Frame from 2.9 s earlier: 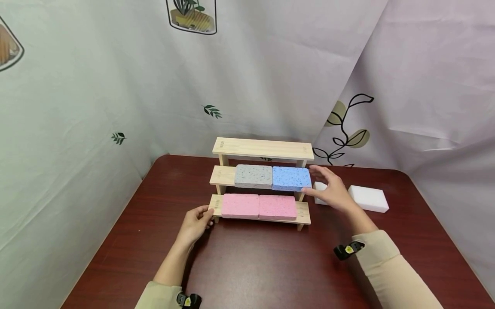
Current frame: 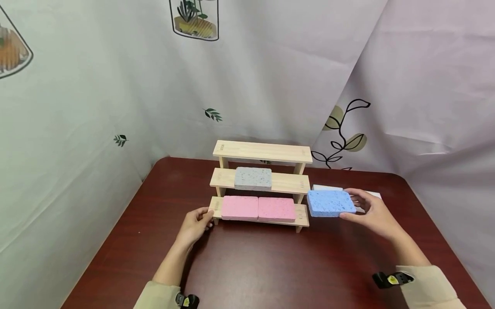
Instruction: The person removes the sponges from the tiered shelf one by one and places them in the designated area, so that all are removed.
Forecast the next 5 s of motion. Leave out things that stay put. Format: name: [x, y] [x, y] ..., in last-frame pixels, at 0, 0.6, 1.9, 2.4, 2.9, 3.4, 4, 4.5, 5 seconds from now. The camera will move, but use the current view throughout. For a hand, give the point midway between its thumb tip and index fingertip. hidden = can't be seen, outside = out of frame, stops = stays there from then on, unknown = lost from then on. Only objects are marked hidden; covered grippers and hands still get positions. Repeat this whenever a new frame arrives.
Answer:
blue speckled sponge: [331, 203] [336, 210] [339, 224] stops
right hand: [342, 205] [348, 214] [347, 212] [339, 196] [324, 185] [305, 180] [292, 178] [280, 179] [273, 178]

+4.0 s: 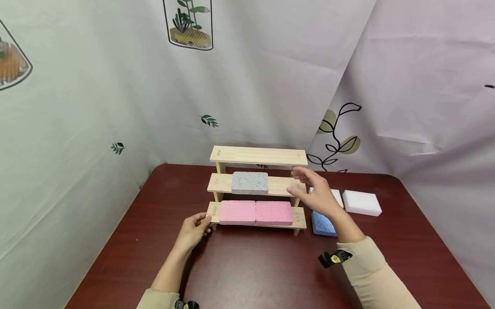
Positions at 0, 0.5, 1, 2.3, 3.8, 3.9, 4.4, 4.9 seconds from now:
gray speckled sponge: [250, 182] [250, 182] [250, 182] [250, 183] [260, 185] [261, 185] [268, 187] [271, 187]
right hand: [288, 180] [276, 181] [270, 182] [255, 182] [265, 187] [267, 187] [273, 189] [277, 189]

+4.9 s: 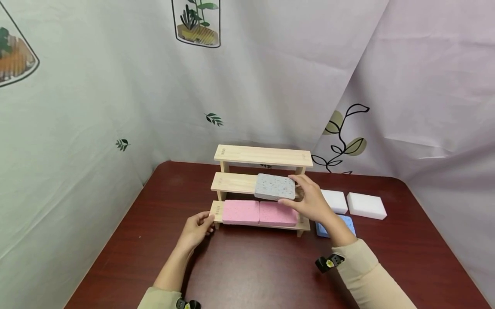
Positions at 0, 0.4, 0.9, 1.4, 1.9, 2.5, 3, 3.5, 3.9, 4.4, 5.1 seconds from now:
gray speckled sponge: [275, 187] [276, 187] [278, 188] [295, 192] [308, 194] [326, 202] [335, 207] [343, 212] [352, 216] [363, 223] [380, 229]
right hand: [281, 190] [281, 190] [284, 191] [304, 196] [318, 198] [333, 208] [344, 213] [351, 219] [360, 224] [370, 229] [387, 236]

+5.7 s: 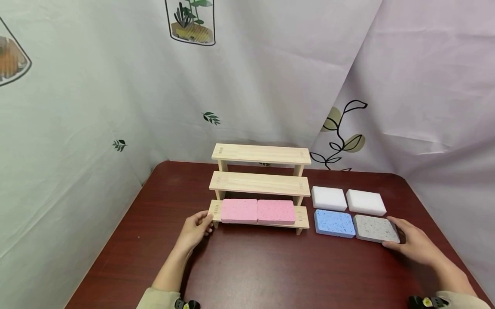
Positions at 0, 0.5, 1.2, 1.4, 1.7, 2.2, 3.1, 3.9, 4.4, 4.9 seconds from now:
right hand: [386, 234] [384, 232] [359, 211] [349, 211] [340, 209] [329, 206] [311, 207] [299, 208] [293, 213] [291, 214]

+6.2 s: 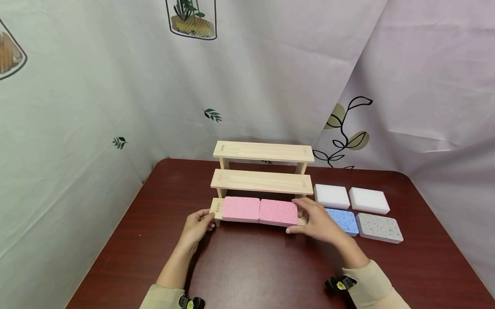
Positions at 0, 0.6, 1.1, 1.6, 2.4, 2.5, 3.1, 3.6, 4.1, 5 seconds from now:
pink sponge: [278, 212] [281, 214] [289, 216] [298, 219] [309, 224] [311, 225] [321, 229] [331, 234] [338, 243] [342, 254]
right hand: [287, 217] [289, 217] [298, 221] [307, 223] [319, 230] [320, 231] [331, 234] [340, 241] [348, 250] [355, 259]

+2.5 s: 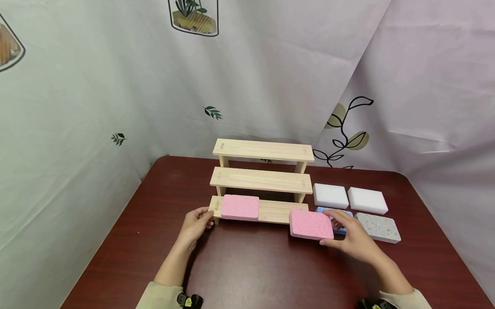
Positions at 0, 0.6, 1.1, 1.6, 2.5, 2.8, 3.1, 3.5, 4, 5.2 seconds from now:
pink sponge: [311, 224] [321, 228] [331, 234] [338, 242] [342, 254] stops
right hand: [319, 230] [330, 233] [338, 240] [347, 249] [353, 258] [355, 255] [351, 240] [343, 228] [336, 218] [305, 212]

